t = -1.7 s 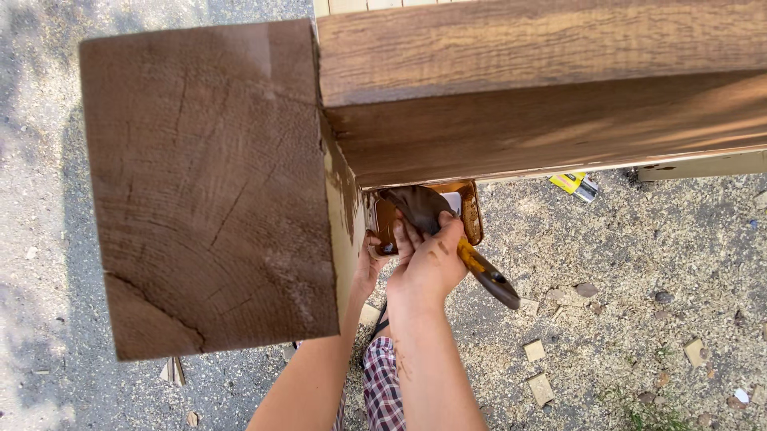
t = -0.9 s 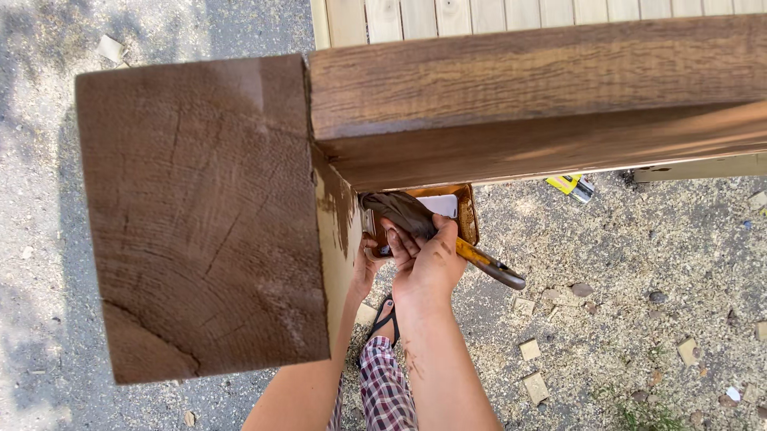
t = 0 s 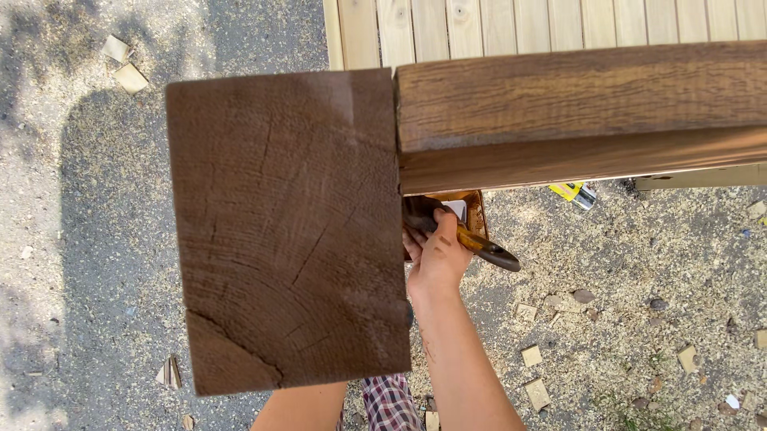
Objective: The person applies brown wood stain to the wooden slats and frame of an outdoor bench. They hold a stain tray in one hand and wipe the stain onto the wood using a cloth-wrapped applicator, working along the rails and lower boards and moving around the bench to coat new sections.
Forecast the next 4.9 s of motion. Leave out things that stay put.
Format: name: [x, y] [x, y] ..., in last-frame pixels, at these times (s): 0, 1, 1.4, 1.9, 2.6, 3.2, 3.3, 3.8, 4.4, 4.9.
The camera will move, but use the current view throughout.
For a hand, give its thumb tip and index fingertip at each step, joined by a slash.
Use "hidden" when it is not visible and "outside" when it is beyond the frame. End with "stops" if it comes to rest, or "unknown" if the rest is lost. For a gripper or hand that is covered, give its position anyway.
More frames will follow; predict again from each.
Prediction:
cloth-wrapped brush with yellow and black handle: [455, 233] [447, 226] [451, 234] [447, 246] [444, 235] [432, 232] [441, 236] [462, 258] [492, 255] [649, 249]
left hand: [349, 227]/[362, 228] [348, 231]/[361, 231] [346, 233]/[359, 233] [356, 234]/[370, 235] [375, 229]/[390, 233] [369, 227]/[389, 234] [370, 234]/[380, 230] [381, 236]/[387, 235] [387, 231]/[395, 231] [390, 234]/[397, 233]
right hand: [460, 209]/[457, 210] [448, 203]/[435, 206] [449, 216]/[452, 223] [430, 221]/[427, 220] [426, 217]/[423, 215] [417, 211]/[420, 212] [424, 214]/[426, 212] [449, 241]/[458, 235] [483, 237]/[490, 232] [653, 225]/[641, 218]

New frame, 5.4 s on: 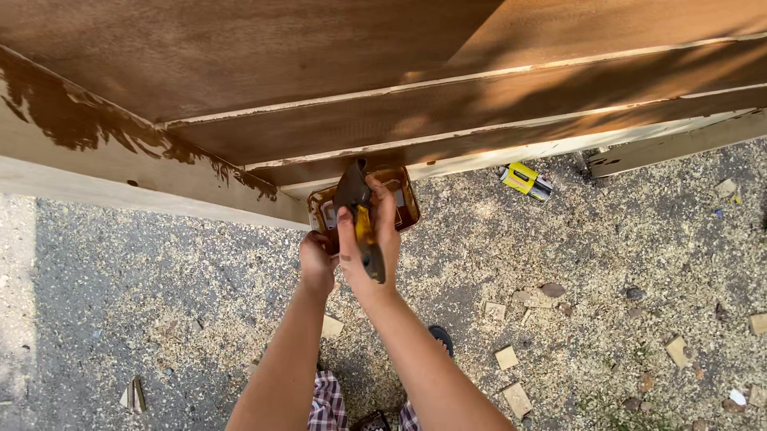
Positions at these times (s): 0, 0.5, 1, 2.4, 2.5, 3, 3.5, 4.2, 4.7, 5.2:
rectangular plastic stain tray: [364, 210] [398, 225] [446, 219] [468, 205] [459, 204] [494, 196] [486, 199] [433, 206] [418, 208] [407, 207]
cloth-wrapped brush with yellow and black handle: [361, 219] [470, 213] [537, 199] [547, 197] [505, 199] [766, 150] [475, 204] [598, 188] [376, 211] [531, 188]
left hand: [325, 233]/[330, 229] [340, 251]/[353, 245] [406, 247]/[390, 233] [427, 221]/[438, 205] [418, 221]/[426, 204] [453, 209]/[463, 195] [439, 205]/[453, 198] [396, 226]/[378, 190] [384, 228]/[367, 192] [369, 230]/[352, 194]
right hand: [343, 213]/[369, 188] [452, 211]/[464, 199] [521, 204]/[520, 180] [534, 203]/[539, 185] [491, 207]/[491, 191] [766, 147]/outside [471, 205]/[469, 201] [591, 187]/[596, 179] [367, 216]/[362, 213] [518, 191]/[518, 184]

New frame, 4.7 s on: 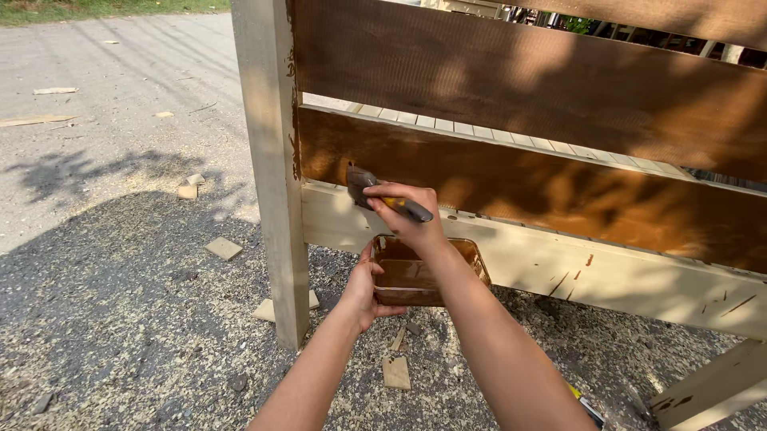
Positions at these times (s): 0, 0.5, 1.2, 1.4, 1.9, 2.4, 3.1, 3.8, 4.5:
rectangular plastic stain tray: [425, 272] [413, 262] [374, 251] [374, 249] [360, 252] [371, 254] [379, 257] [531, 294] [510, 301]
cloth-wrapped brush with yellow and black handle: [385, 198] [562, 241] [466, 159] [470, 158] [345, 192] [364, 169] [386, 149] outside [487, 238]
left hand: [380, 270]/[376, 240] [362, 261]/[360, 231] [324, 250]/[325, 221] [320, 248]/[320, 222] [313, 249]/[312, 223] [321, 254]/[320, 230] [328, 256]/[328, 228] [483, 285]/[474, 256] [458, 271]/[473, 286]
right hand: [373, 202]/[371, 190] [546, 247]/[546, 235] [454, 160]/[458, 150] [461, 158]/[467, 147] [337, 185]/[333, 176] [354, 173]/[352, 164] [373, 150]/[375, 140] outside [481, 249]/[482, 234]

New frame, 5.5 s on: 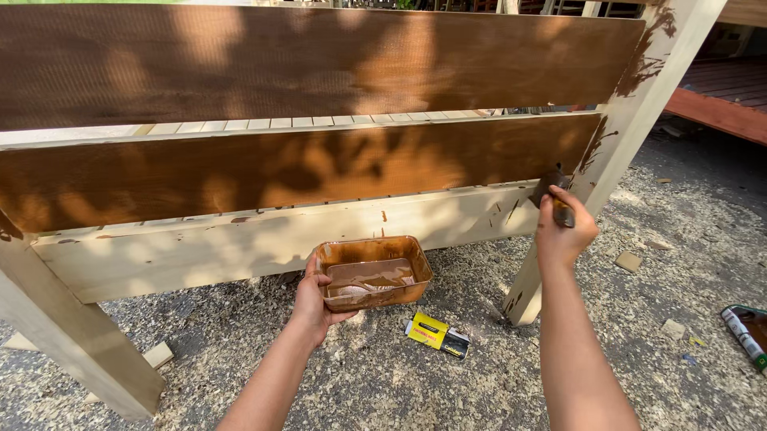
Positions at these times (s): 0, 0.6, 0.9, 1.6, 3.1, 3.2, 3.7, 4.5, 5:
rectangular plastic stain tray: [372, 273] [410, 277] [444, 270] [437, 264] [336, 273] [335, 273] [230, 286] [162, 305] [172, 304]
cloth-wrapped brush with yellow and black handle: [556, 199] [444, 190] [612, 179] [433, 192] [536, 169] [484, 164] [205, 206] outside [213, 212]
left hand: [326, 281]/[315, 254] [368, 281]/[361, 253] [401, 273]/[393, 245] [388, 240]/[408, 254] [282, 280]/[286, 252] [279, 280]/[282, 252] [171, 293]/[175, 267] [73, 313]/[126, 306] [95, 325]/[106, 291]
right hand: [547, 195]/[552, 189] [442, 201]/[438, 187] [601, 180]/[605, 172] [432, 206]/[429, 189] [526, 177]/[528, 168] [474, 173]/[474, 161] [210, 237]/[184, 209] outside [216, 222]/[226, 215]

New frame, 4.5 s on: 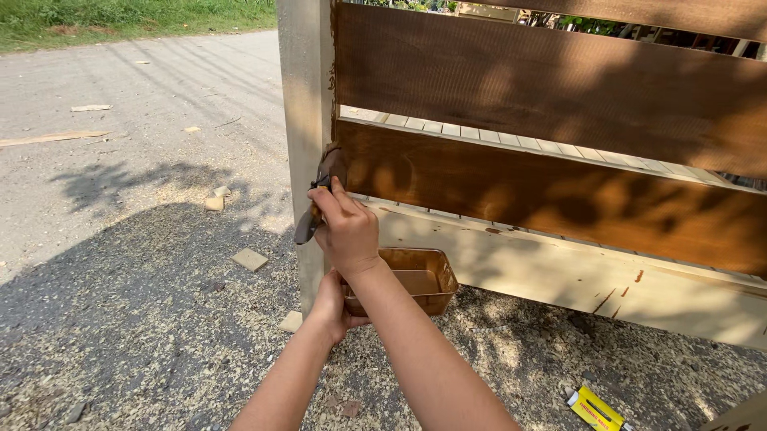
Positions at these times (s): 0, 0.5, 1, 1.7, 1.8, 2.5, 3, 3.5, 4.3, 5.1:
rectangular plastic stain tray: [400, 281] [417, 285] [421, 280] [447, 287] [454, 290] [488, 307] [472, 298] [387, 295] [380, 305] [380, 310]
cloth-wrapped brush with yellow and black handle: [321, 195] [509, 221] [494, 218] [639, 216] [702, 243] [578, 285] [555, 280] [415, 242] [390, 237] [402, 252]
left hand: [346, 262]/[369, 270] [368, 280]/[367, 253] [372, 275]/[371, 247] [396, 280]/[397, 249] [403, 281]/[403, 254] [436, 306]/[433, 269] [422, 295]/[416, 263] [341, 295]/[339, 270] [335, 306]/[340, 280] [338, 309]/[344, 282]
right hand: [316, 211]/[317, 191] [508, 231]/[520, 228] [493, 232]/[500, 225] [638, 220]/[655, 220] [706, 247]/[728, 255] [576, 274]/[584, 272] [555, 277]/[559, 270] [412, 253]/[412, 245] [387, 244]/[388, 236] [396, 265]/[391, 248]

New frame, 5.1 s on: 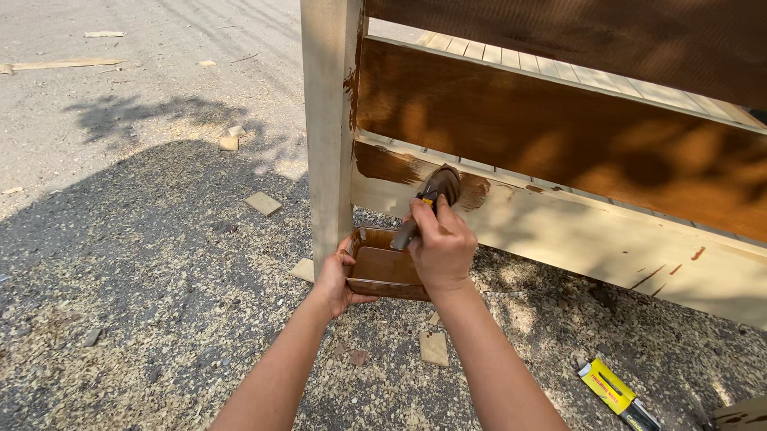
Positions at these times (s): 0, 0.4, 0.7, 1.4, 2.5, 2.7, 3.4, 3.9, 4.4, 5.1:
rectangular plastic stain tray: [395, 265] [403, 267] [410, 272] [413, 265] [399, 263] [397, 262] [397, 240] [391, 240] [389, 242] [391, 251]
cloth-wrapped brush with yellow and black handle: [428, 204] [394, 198] [581, 270] [459, 202] [440, 258] [431, 247] [428, 227] [385, 206] [379, 206] [381, 229]
left hand: [352, 260]/[359, 233] [359, 263]/[361, 238] [362, 267]/[365, 238] [366, 263]/[368, 234] [353, 266]/[349, 235] [349, 266]/[347, 235] [354, 240]/[369, 241] [356, 232]/[370, 230] [352, 235]/[366, 236] [355, 244]/[370, 245]
right hand: [419, 217]/[416, 198] [385, 202]/[393, 197] [568, 263]/[581, 252] [451, 209]/[455, 194] [434, 249]/[438, 250] [424, 235]/[428, 235] [418, 229]/[420, 216] [378, 205]/[378, 196] [371, 207]/[373, 199] [375, 233]/[375, 224]

